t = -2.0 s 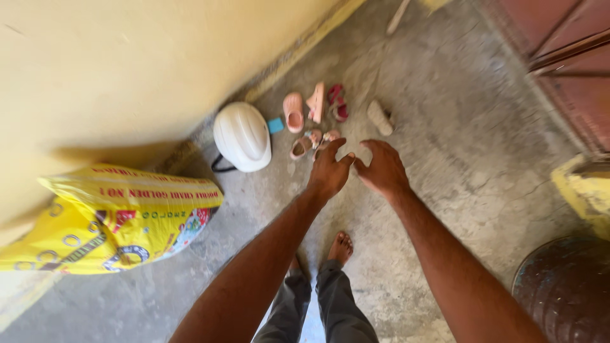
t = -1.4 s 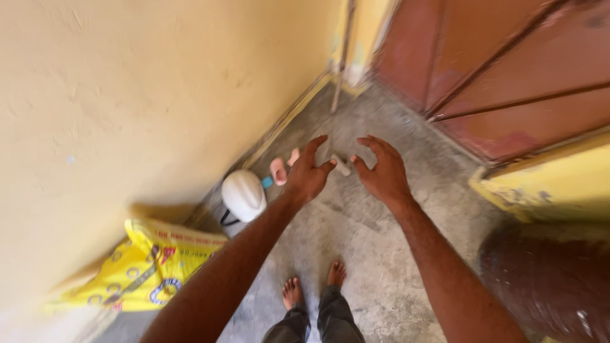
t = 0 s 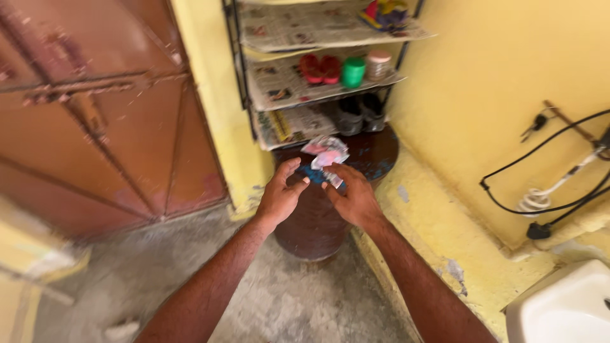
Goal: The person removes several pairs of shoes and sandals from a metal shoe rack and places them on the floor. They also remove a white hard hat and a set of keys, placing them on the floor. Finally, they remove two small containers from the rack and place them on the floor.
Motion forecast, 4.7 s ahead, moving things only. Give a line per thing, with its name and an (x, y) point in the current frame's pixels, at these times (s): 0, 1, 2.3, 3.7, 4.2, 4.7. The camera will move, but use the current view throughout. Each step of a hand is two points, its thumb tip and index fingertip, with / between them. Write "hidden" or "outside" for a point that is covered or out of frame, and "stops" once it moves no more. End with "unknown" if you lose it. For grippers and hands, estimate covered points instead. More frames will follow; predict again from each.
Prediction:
pair of red flip-flops: (320, 70) (320, 70) (303, 68) (307, 79) (307, 80) (305, 84)
left hand: (307, 180)/(298, 160) (318, 62)/(315, 54) (298, 69)/(286, 59) (314, 93)/(313, 78) (319, 90)/(312, 96) (313, 84)/(316, 93)
right hand: (324, 183)/(324, 165) (327, 74)/(322, 59) (305, 63)/(304, 63) (326, 90)/(326, 73) (337, 81)/(336, 90) (329, 84)/(325, 93)

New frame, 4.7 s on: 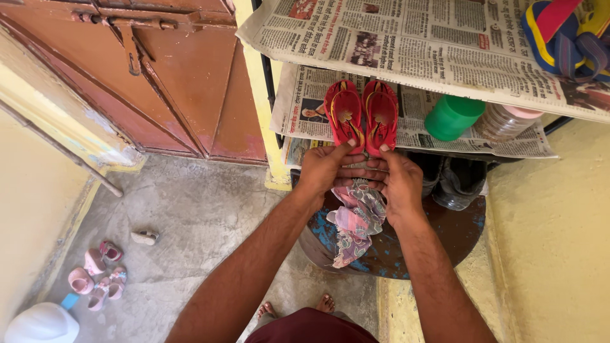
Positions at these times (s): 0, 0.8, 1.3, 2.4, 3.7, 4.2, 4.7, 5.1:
pair of red flip-flops: (363, 117) (356, 119) (356, 112) (187, 193) (17, 262) (73, 235) (141, 235) (147, 236)
left hand: (353, 141)/(357, 150) (358, 146)/(366, 157) (362, 148)/(370, 154) (149, 255)/(159, 249) outside outside (82, 266)/(83, 262) (104, 264)/(103, 260)
right hand: (386, 147)/(377, 154) (380, 142)/(390, 142) (340, 129)/(353, 111) (89, 275)/(109, 237) outside outside (85, 261)/(89, 250) (112, 261)/(116, 253)

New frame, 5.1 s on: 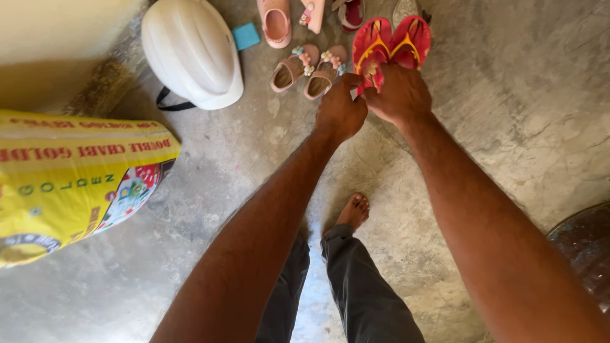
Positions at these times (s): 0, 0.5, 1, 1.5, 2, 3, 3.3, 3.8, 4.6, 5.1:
pair of red flip-flops: (391, 50) (376, 77) stops
left hand: (361, 95)/(360, 78) (360, 108)/(354, 76) (383, 109)/(418, 35) unknown
right hand: (368, 94)/(380, 77) (363, 111)/(377, 70) (468, 144)/(530, 74) unknown

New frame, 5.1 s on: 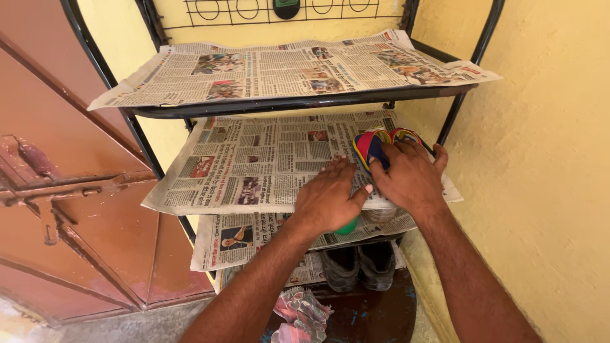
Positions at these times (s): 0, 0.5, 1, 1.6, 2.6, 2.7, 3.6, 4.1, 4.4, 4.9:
pair of blue, red and yellow sandals: (385, 148) (382, 145) (338, 179) outside hidden hidden hidden hidden hidden outside
left hand: (366, 189)/(347, 161) (355, 172)/(342, 147) (313, 190)/(285, 159) outside/(106, 314) unknown
right hand: (376, 162)/(385, 148) (379, 162)/(388, 136) (344, 214)/(344, 167) outside outside outside unknown

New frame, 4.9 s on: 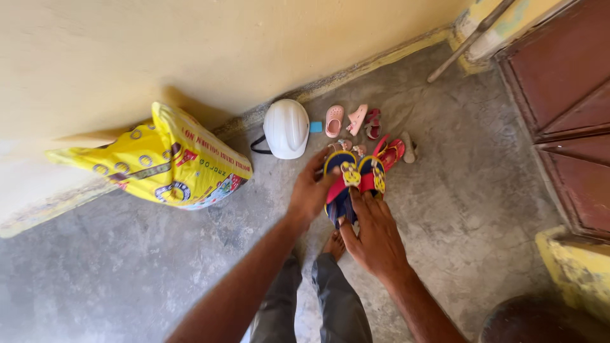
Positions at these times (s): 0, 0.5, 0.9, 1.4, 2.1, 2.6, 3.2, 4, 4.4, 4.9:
pair of blue, red and yellow sandals: (353, 183) (344, 178) (335, 165) (321, 147) stops
left hand: (338, 169)/(330, 147) (334, 191)/(330, 175) (335, 178)/(331, 168) (335, 166)/(328, 154) (347, 167)/(340, 147) (379, 196)/(385, 155) outside/(534, 304) outside outside outside
right hand: (343, 221)/(355, 188) (335, 200)/(341, 178) (328, 184)/(333, 166) (332, 172)/(336, 156) (358, 174)/(371, 153) (415, 201)/(457, 176) outside outside outside outside

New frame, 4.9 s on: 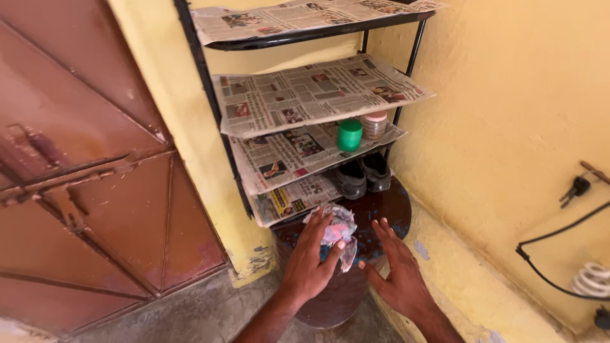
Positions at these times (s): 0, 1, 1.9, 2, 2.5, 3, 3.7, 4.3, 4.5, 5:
green plastic container: (350, 135) (350, 135) (352, 132) (351, 132) (355, 129) (374, 183) (373, 188) stops
clear ribbed jar with pink lid: (375, 126) (375, 126) (375, 126) (375, 126) (375, 126) (375, 126) (375, 126) (381, 127) (379, 128) (398, 163)
left hand: (341, 243)/(328, 213) (368, 159)/(348, 143) (351, 157)/(336, 137) (348, 157)/(336, 137) (330, 159)/(335, 137) (330, 157)/(336, 138) (337, 159)/(337, 138) (342, 163)/(340, 138) stops
right hand: (363, 266)/(375, 219) (380, 166)/(382, 133) (351, 136)/(360, 108) (349, 136)/(358, 109) (350, 134)/(361, 107) (372, 193)/(376, 167) (375, 195)/(376, 172) (373, 119)/(381, 104) (372, 120)/(381, 105) (396, 165)/(414, 135)

